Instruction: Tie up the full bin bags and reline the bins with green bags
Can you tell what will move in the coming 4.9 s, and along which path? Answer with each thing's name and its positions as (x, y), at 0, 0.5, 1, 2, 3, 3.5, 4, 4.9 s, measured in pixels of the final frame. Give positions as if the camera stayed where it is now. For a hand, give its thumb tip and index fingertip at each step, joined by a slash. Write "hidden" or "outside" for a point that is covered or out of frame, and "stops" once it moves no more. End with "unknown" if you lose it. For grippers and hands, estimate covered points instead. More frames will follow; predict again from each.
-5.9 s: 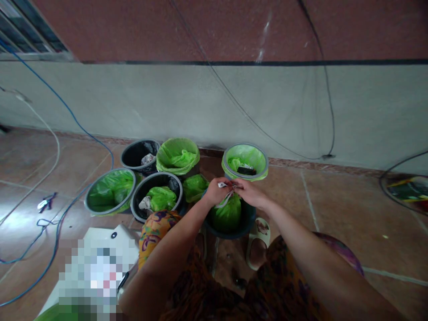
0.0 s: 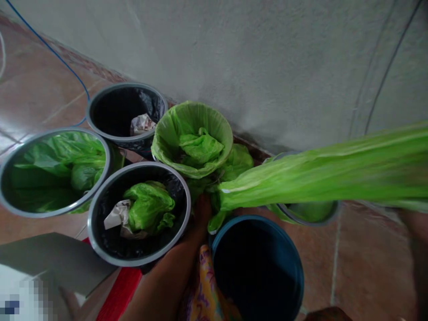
empty green bin liner: hidden hidden hidden outside (270, 270) (261, 270) (256, 266) (272, 269)

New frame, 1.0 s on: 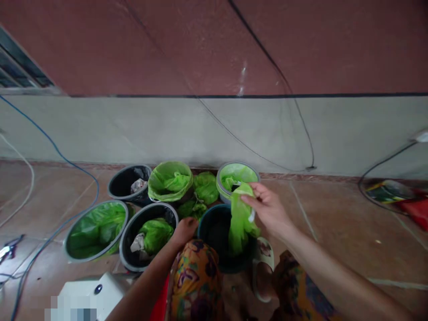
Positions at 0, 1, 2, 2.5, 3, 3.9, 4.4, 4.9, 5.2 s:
empty green bin liner: (241, 218) (225, 237) (226, 225) (225, 229) (223, 229) (229, 225) (228, 236) stops
right hand: (240, 194)/(240, 189) (236, 229)/(234, 228) (265, 212)/(262, 213) (257, 213)/(255, 217) unknown

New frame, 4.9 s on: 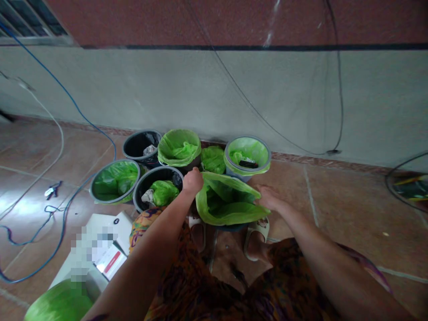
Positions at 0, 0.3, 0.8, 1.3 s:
left hand: (200, 174)/(198, 174) (207, 179)/(206, 180) (214, 177)/(211, 174) (215, 173)/(215, 174)
right hand: (253, 203)/(252, 193) (247, 189)/(251, 185) (252, 187)/(249, 188) (248, 181)/(246, 183)

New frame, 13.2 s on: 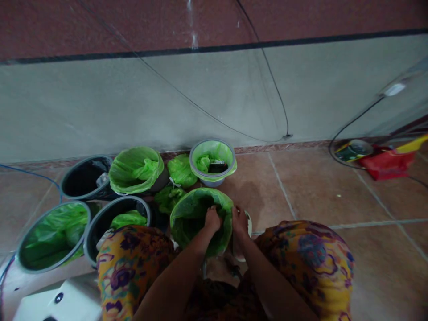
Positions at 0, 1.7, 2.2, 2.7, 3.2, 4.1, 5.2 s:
empty green bin liner: (201, 222) (206, 227) (207, 227) (206, 227) (210, 228) (211, 220) (212, 221)
dark blue plastic bin: (201, 226) (206, 228) (208, 229) (207, 229) (210, 230) (211, 223) (212, 223)
left hand: (218, 217)/(218, 209) (184, 195)/(187, 201) (187, 204)/(187, 203) (185, 207)/(186, 203) (191, 209)/(185, 200) (192, 194)/(193, 190) (198, 185)/(199, 186)
right hand: (236, 207)/(233, 206) (208, 192)/(206, 190) (214, 197)/(211, 192) (198, 192)/(197, 189) (206, 197)/(206, 196) (212, 188)/(212, 182) (211, 186)/(209, 184)

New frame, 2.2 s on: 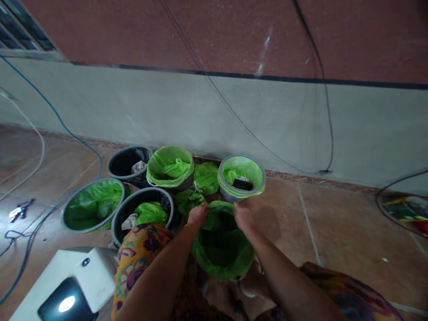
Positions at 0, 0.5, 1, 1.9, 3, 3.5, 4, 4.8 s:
empty green bin liner: (223, 241) (222, 240) (225, 242) (229, 235) (229, 236) (229, 237) (228, 237) (226, 241)
left hand: (208, 210)/(207, 209) (205, 213)/(206, 208) (210, 216)/(206, 206) (216, 202)/(218, 198) (224, 195)/(224, 197) (218, 204)/(219, 201) (203, 218)/(200, 214) (212, 202)/(213, 204)
right hand: (235, 211)/(232, 205) (222, 202)/(221, 198) (228, 209)/(227, 208) (237, 202)/(238, 196) (236, 200)/(233, 197) (237, 208)/(237, 203) (247, 216)/(248, 216) (226, 200)/(224, 200)

